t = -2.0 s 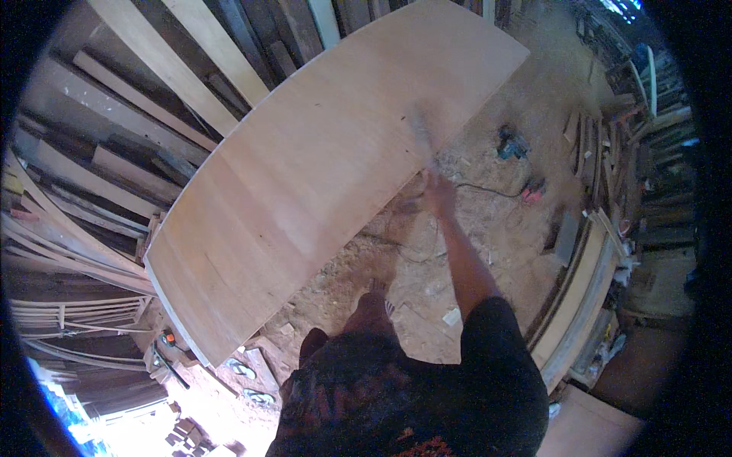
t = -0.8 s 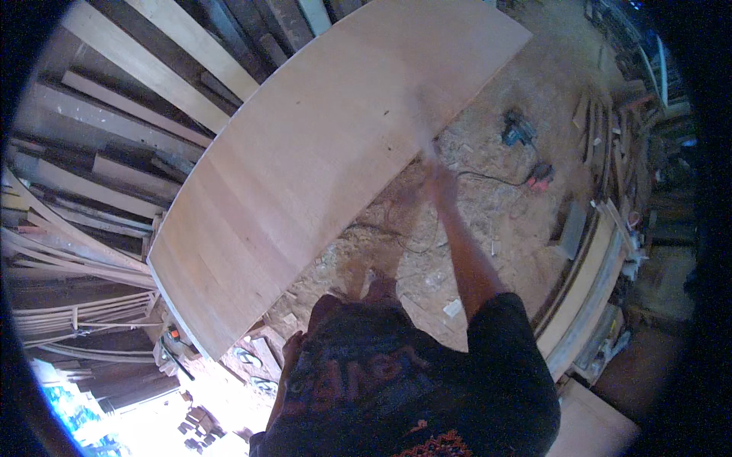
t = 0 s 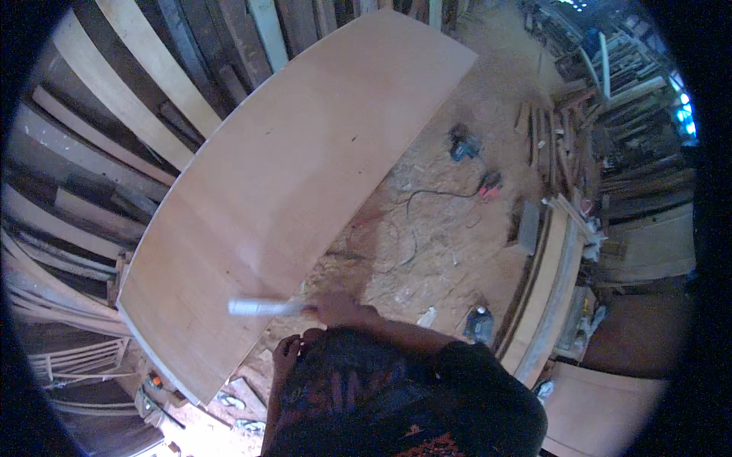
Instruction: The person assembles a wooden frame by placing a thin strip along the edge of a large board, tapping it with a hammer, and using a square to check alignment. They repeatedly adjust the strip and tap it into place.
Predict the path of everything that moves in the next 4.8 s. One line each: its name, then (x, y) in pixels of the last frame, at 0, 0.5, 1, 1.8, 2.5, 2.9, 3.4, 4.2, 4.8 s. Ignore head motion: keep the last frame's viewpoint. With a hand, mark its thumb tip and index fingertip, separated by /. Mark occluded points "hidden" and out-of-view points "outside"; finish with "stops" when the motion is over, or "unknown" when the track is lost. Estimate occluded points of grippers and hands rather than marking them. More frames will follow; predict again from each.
metal try square with red-labelled handle: (280, 308) (341, 196) (456, 91) (431, 108) (478, 70) (454, 90) (412, 124) (453, 68) (450, 75)
left hand: (296, 341)/(298, 338) (303, 249)/(297, 241) (333, 241)/(297, 219) (330, 247)/(294, 226) (334, 257)/(301, 253) (369, 252)/(342, 260) (380, 223)/(371, 228) (379, 228)/(372, 234) (405, 243)/(398, 249)
right hand: (309, 305)/(316, 300) (361, 211)/(368, 213) (453, 113)/(459, 111) (440, 120)/(442, 123) (473, 79)/(475, 86) (471, 96)/(470, 102) (439, 128)/(436, 134) (455, 88)/(450, 97) (450, 96)/(452, 104)

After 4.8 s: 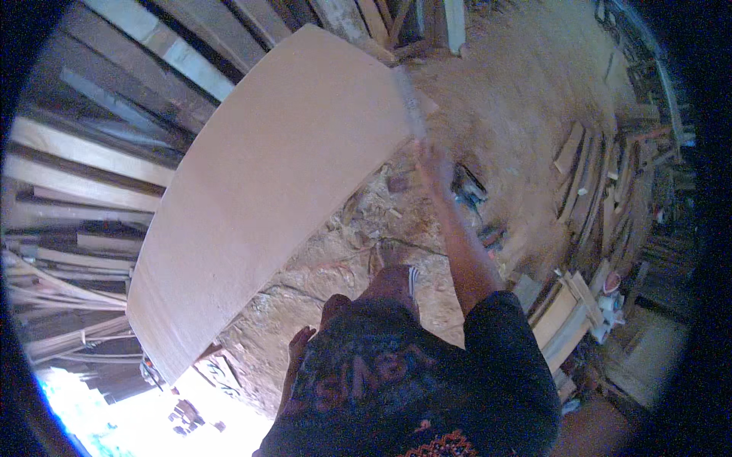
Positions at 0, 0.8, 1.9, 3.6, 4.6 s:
metal try square with red-labelled handle: (414, 118) (268, 318) (249, 336) (290, 323) (245, 216)
left hand: (308, 330)/(309, 327) (321, 392)/(325, 387) (278, 361)/(287, 360) (312, 342)/(320, 337) (344, 393)/(345, 388)
right hand: (401, 160)/(411, 165) (290, 320)/(300, 314) (288, 361)/(261, 343) (298, 322)/(289, 317) (237, 232)/(245, 219)

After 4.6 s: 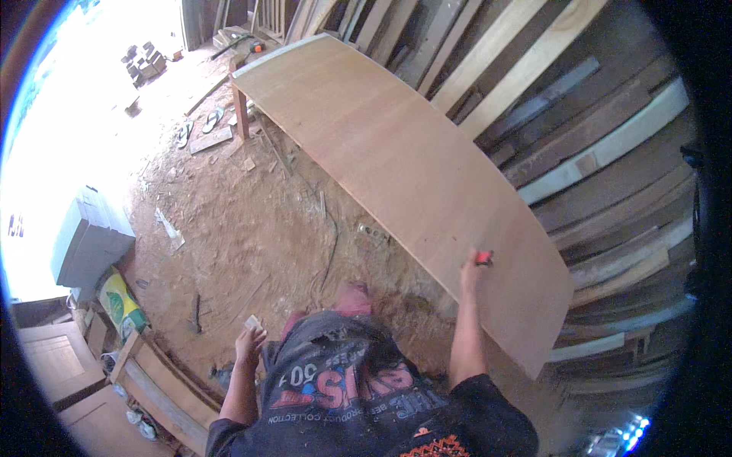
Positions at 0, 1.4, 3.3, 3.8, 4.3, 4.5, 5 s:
metal try square with red-labelled handle: (482, 257) (375, 100) (317, 108) (343, 166) (320, 160) (335, 185) (374, 373)
hammer with green and black handle: (230, 47) (230, 47) (228, 42) (234, 47) (269, 34) (303, 59) (388, 147)
left hand: (254, 328)/(258, 327) (238, 270)/(240, 272) (218, 78)/(217, 80) (228, 74)/(225, 70) (263, 71)/(262, 75) (290, 94)/(284, 98) (358, 168)/(347, 165)
right hand: (469, 247)/(473, 251) (360, 109)/(364, 112) (314, 126)/(318, 128) (302, 170)/(313, 175) (298, 172)/(302, 177) (313, 193)/(316, 198) (364, 354)/(360, 350)

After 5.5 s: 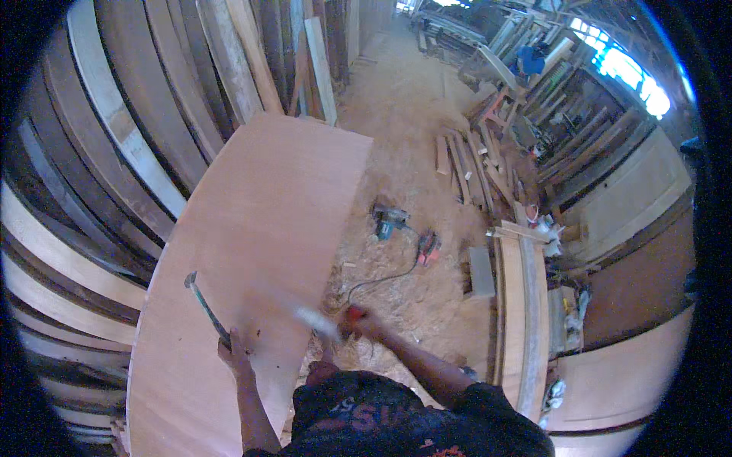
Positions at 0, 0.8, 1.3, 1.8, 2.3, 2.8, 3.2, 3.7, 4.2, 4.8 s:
metal try square with red-labelled handle: (312, 319) (368, 161) (324, 205) (368, 118) (329, 129) (344, 110) (300, 154) (250, 200) stops
hammer with green and black handle: (207, 308) (204, 318) (239, 259) (234, 261) (233, 264) (234, 266) (235, 259) (261, 222) (297, 183) (298, 180)
left hand: (233, 330)/(235, 339) (228, 339)/(233, 347) (254, 285)/(256, 297) (250, 286)/(255, 296) (253, 297)/(258, 308) (254, 299)/(262, 313) (257, 289)/(262, 304) (289, 256)/(296, 265) (316, 224)/(314, 237) (345, 250)/(341, 269)
right hand: (345, 321)/(344, 316) (391, 193)/(390, 195) (344, 212)/(342, 212) (378, 143)/(379, 142) (338, 139)/(340, 141) (345, 128)/(346, 130) (312, 167)/(307, 169) (339, 201)/(334, 198) (347, 164)/(346, 163) (340, 175)/(337, 180)

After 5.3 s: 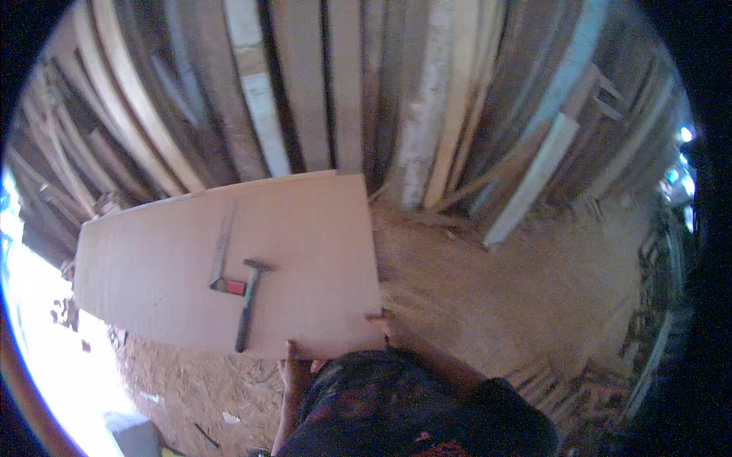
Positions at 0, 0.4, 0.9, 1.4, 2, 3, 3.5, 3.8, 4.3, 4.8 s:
large triangular wooden frame: (498, 175) (498, 175) (498, 175) (494, 189) (498, 193) (520, 213) (564, 289) (515, 388) (508, 394) (467, 316)
left hand: (290, 344)/(291, 343) (284, 347)/(288, 348) (303, 360)/(298, 352) (299, 376)/(306, 374) (310, 379)/(293, 391) (314, 370)/(326, 384) (324, 365)/(325, 364) (415, 394)/(418, 360) (430, 390)/(431, 366) (401, 358)/(391, 352)
right hand: (364, 318)/(361, 311) (363, 319)/(358, 313) (485, 225)/(482, 231) (513, 173)/(515, 178) (522, 173)/(524, 176) (542, 206)/(543, 205) (641, 250)/(639, 242) (665, 318)/(674, 292) unknown

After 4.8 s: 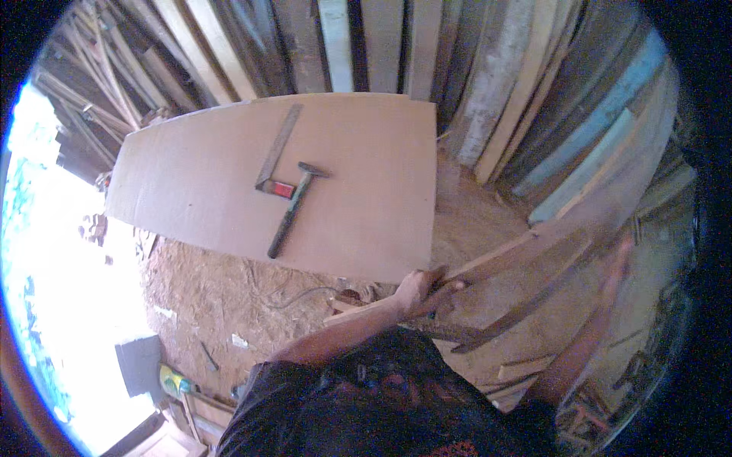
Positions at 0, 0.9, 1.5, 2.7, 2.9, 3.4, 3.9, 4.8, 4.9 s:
hammer with green and black handle: (291, 209) (306, 189) (258, 188) (250, 203) stops
large triangular wooden frame: (532, 254) (402, 232) (365, 229) (348, 215) (341, 215) (347, 217) (344, 208) (345, 221) (345, 222)
left hand: (460, 286)/(446, 281) (317, 206)/(306, 183) (259, 206)/(254, 188) (277, 247)/(270, 222) (279, 243)/(271, 219) (244, 216)/(232, 202) (269, 236)/(263, 223) (348, 275)/(353, 263) (348, 275)/(354, 262)
right hand: (627, 246)/(625, 233) (464, 290)/(457, 295) (421, 266)/(428, 273) (399, 286)/(406, 290) (399, 286)/(402, 286) (414, 292)/(410, 292) (414, 302)/(422, 298) (267, 215)/(275, 213) (265, 215)/(274, 213)

